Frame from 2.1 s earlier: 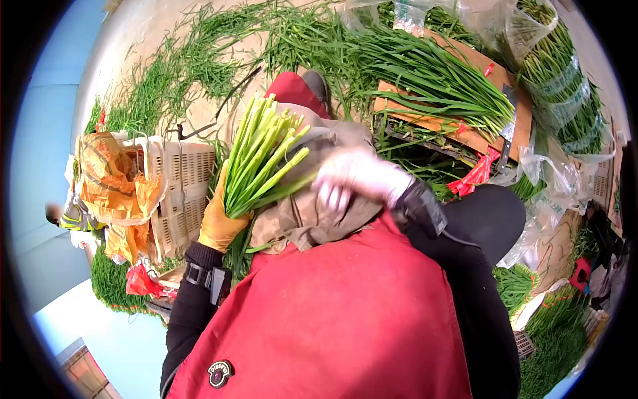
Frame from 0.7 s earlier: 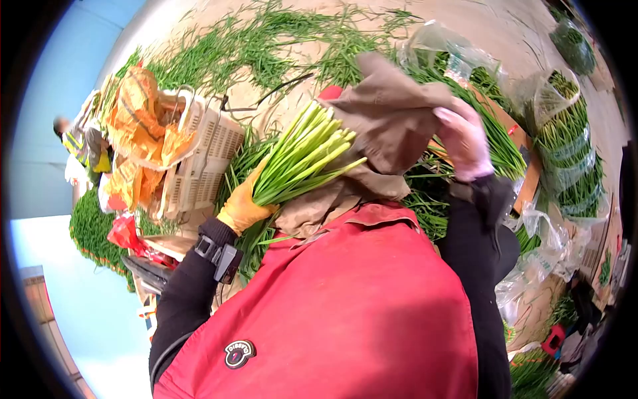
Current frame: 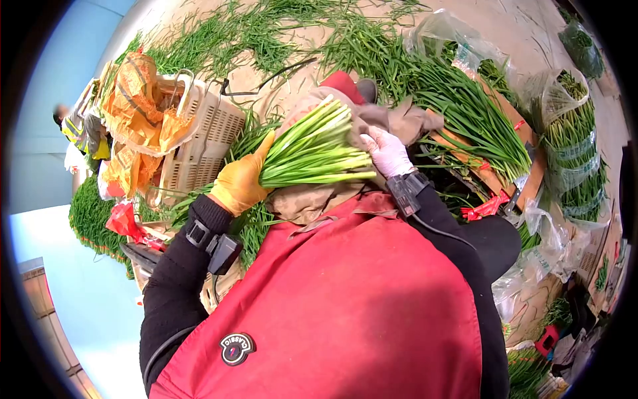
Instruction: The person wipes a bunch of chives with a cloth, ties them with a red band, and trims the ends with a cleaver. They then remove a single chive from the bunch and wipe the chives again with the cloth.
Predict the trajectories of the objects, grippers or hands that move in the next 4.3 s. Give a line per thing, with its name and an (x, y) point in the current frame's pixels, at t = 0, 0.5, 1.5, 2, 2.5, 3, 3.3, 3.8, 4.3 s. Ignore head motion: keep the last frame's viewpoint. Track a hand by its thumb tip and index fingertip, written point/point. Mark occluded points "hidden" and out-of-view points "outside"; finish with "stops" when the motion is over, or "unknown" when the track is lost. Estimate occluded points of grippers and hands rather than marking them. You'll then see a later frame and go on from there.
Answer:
bunch of green chives: (299, 158) (295, 169) (296, 159) (289, 170) (289, 173) (279, 168) stops
brown cloth: (379, 130) (362, 99) (373, 134) (391, 134) (363, 106) (356, 125) (355, 149) (365, 122) (351, 125)
left hand: (270, 184)/(269, 132) (268, 184)/(272, 134) (272, 190)/(265, 143) (272, 210)/(289, 203) (271, 199)/(293, 193) (269, 201)/(289, 204) (270, 203)/(292, 203) (274, 201)/(280, 205) (269, 205)/(290, 206)
right hand: (363, 137)/(364, 129) (316, 139)/(321, 125) (372, 152)/(365, 140) (442, 126)/(438, 116) (330, 118)/(336, 118) (333, 168)/(331, 152) (358, 127)/(360, 123) (329, 141)/(328, 131) (351, 132)/(344, 125)

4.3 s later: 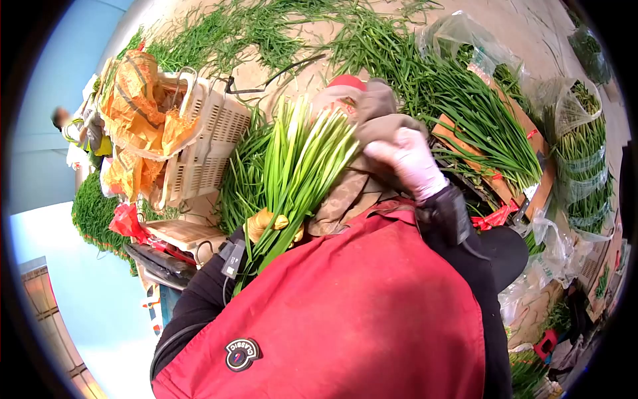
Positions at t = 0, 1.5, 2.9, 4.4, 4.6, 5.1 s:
bunch of green chives: (293, 178) (299, 190) (321, 212) (349, 212) (346, 207) (341, 177)
brown cloth: (371, 140) (367, 116) hidden (419, 206) stops
single chive stalk: hidden hidden (333, 167) (435, 184) (503, 134) (439, 228)
left hand: (281, 220)/(302, 219) (282, 230)/(299, 225) (294, 264)/(317, 234) (334, 252)/(349, 224) (323, 249)/(339, 222) (319, 241)/(333, 200)
right hand: (371, 148)/(363, 138) (363, 125)/(350, 119) (388, 185)/(383, 179) (500, 152)/(498, 153) (585, 183)/(581, 176) (452, 188)/(452, 152)

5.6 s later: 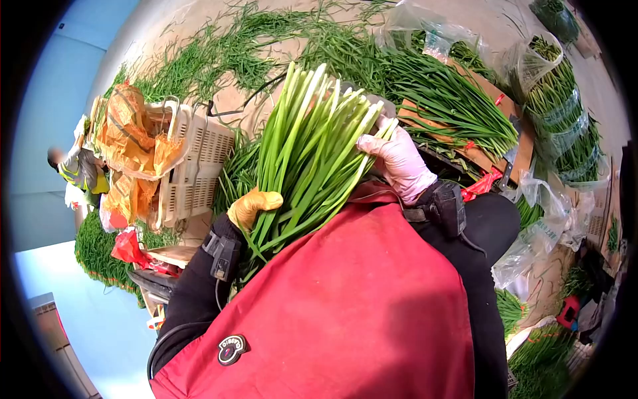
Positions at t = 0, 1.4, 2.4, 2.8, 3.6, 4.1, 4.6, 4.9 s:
bunch of green chives: (304, 165) (298, 177) (279, 168) (272, 167) (270, 174) stops
brown cloth: (382, 175) (382, 175) (382, 175) (352, 147) (336, 105) (346, 121) (341, 143) (339, 124)
left hand: (273, 206)/(285, 203) (276, 217)/(297, 203) (277, 223)/(298, 199) (265, 222)/(281, 201) (266, 217)/(275, 193) (261, 224)/(275, 201) stops
right hand: (359, 137)/(356, 110) (355, 132)/(341, 128) (296, 182)/(320, 175) (374, 115)/(377, 118) (305, 136)/(304, 135) (354, 81)/(347, 82) (319, 115)/(316, 110) (347, 93)/(343, 95)

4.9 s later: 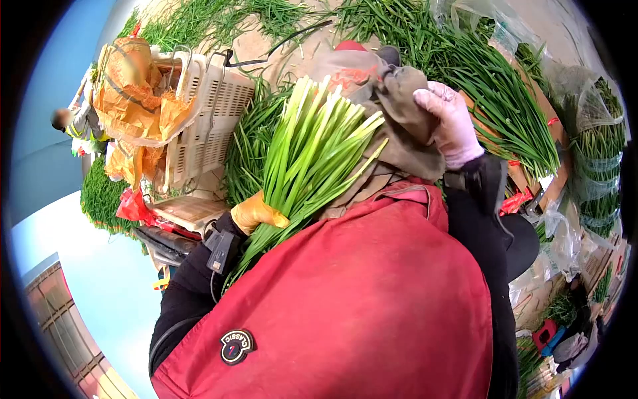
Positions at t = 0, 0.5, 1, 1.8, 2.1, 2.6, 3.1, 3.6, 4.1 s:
bunch of green chives: (304, 168) (307, 167) (317, 167) (325, 161) (320, 165) (286, 162) (303, 159) (304, 159) (311, 159)
brown cloth: (401, 130) (393, 147) (407, 95) (407, 175) stops
left hand: (287, 227)/(304, 190) (286, 227)/(303, 187) (287, 229)/(311, 192) (298, 242)/(323, 192) (294, 240)/(318, 197) (265, 228)/(293, 200) (278, 229)/(302, 187) (279, 226)/(303, 187) (286, 226)/(307, 188)
right hand: (417, 91)/(410, 90) (383, 96)/(382, 90) (355, 105)/(354, 90) (415, 159)/(416, 129) (399, 151)/(396, 138) (487, 114)/(485, 103) (369, 131)/(360, 83) (395, 92)/(380, 78) (395, 114)/(389, 101)

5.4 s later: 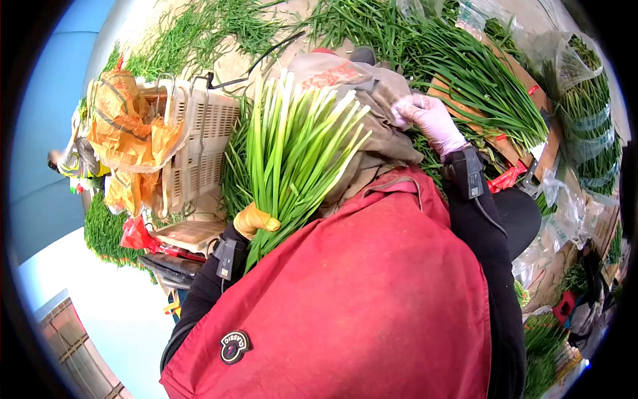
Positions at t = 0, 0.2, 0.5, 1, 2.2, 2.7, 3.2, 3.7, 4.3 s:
bunch of green chives: (291, 165) (292, 164) (293, 166) (294, 167) (291, 166) (282, 164) (278, 165) (340, 169) (367, 175)
brown cloth: (379, 140) (379, 140) (379, 140) (379, 140) (383, 128) (364, 105) (370, 128) (387, 149) (387, 149)
left hand: (277, 228)/(295, 194) (281, 231)/(293, 196) (277, 231)/(291, 197) (278, 232)/(295, 195) (277, 227)/(291, 194) (274, 225)/(287, 192) (273, 227)/(286, 192) (315, 239)/(339, 186) (368, 179)/(373, 143)
right hand: (399, 107)/(397, 110) (369, 117)/(368, 119) (374, 131)/(374, 136) (382, 100)/(380, 107) (400, 98)/(415, 86) (365, 117)/(352, 100) (388, 112)/(397, 98) (433, 136)/(374, 92) (441, 140)/(411, 89)

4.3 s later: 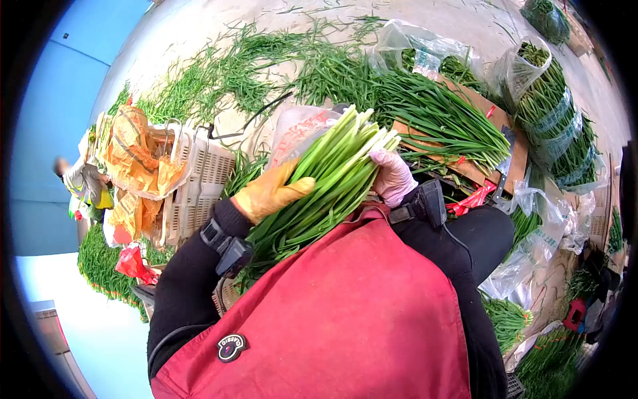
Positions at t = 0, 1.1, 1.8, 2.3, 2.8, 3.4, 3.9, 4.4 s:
bunch of green chives: (319, 185) (416, 205) (510, 100) (495, 101) (477, 113) (466, 111) stops
red band: (460, 160) (460, 160) (460, 160) (460, 160) (460, 160) (460, 160) (462, 159) (471, 143)
left hand: (315, 181)/(325, 164) (464, 223)/(510, 143) (497, 154)/(520, 47) (494, 132)/(529, 90) (479, 146)/(504, 119) (474, 148)/(504, 120) (466, 143)/(494, 116) (465, 136)/(493, 117)
right hand: (370, 150)/(351, 122) (470, 156)/(473, 143) (593, 100)/(594, 86) (533, 112)/(534, 107) (536, 151)/(533, 145) (491, 171)/(487, 167) (468, 158)/(464, 146) (469, 146)/(469, 147)

